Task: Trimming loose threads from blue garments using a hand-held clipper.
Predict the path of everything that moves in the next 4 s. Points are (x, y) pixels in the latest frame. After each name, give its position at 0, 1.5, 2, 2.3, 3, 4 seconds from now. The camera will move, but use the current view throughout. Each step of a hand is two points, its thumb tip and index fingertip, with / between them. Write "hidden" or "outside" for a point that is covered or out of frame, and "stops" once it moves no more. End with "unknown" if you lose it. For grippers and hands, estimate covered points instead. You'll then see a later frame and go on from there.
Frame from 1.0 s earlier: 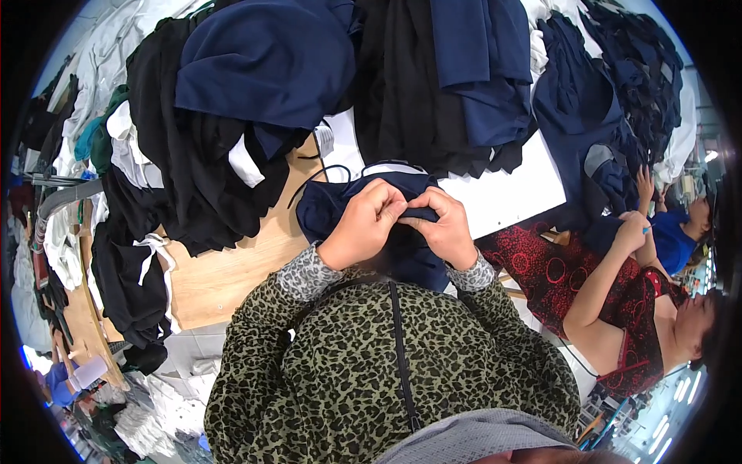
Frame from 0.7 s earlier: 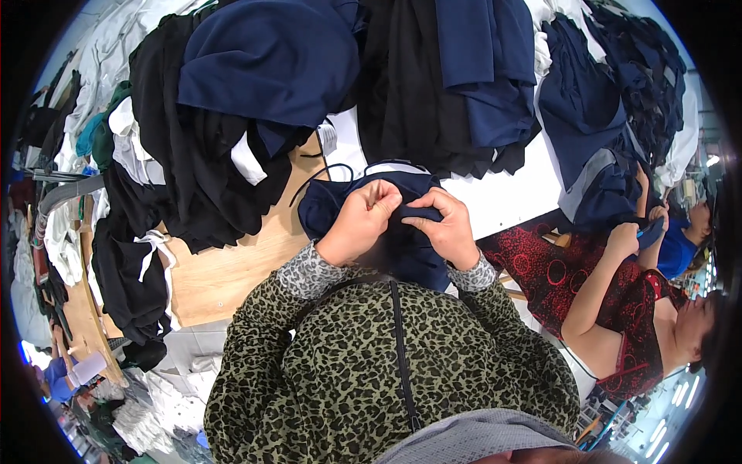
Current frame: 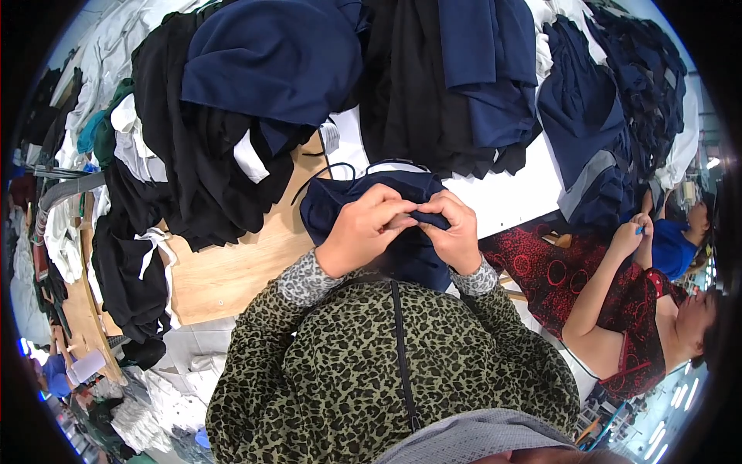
small red-handled thread clipper: hidden (414, 195) (405, 201) (412, 212) (385, 200) (388, 203)
left hand: (409, 221)/(412, 204) (424, 197)/(419, 194) (406, 218)/(412, 185) (411, 225)/(407, 202) (393, 217)/(392, 191) (408, 229)/(407, 212)
right hand: (415, 219)/(422, 206) (424, 208)/(425, 196) (434, 200)/(434, 200) (433, 198)/(432, 200) (421, 229)/(428, 192) (416, 224)/(418, 202)

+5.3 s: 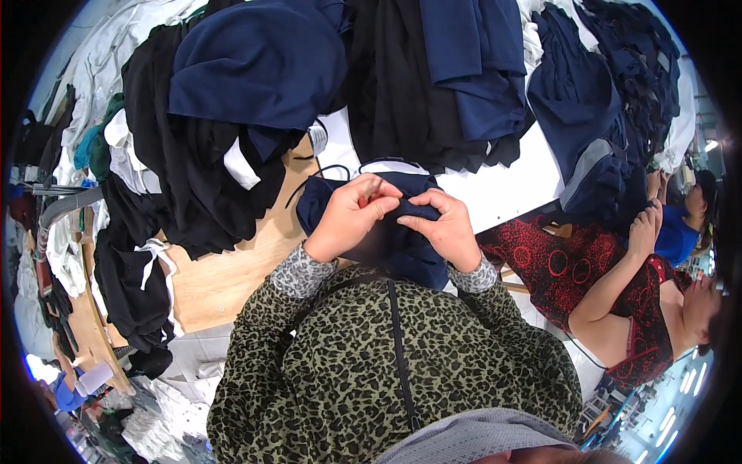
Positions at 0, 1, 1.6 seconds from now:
small red-handled thread clipper: (371, 194) (372, 213) (375, 202)
left hand: (397, 204)/(394, 200) (400, 222)/(406, 192) (406, 222)/(401, 210)

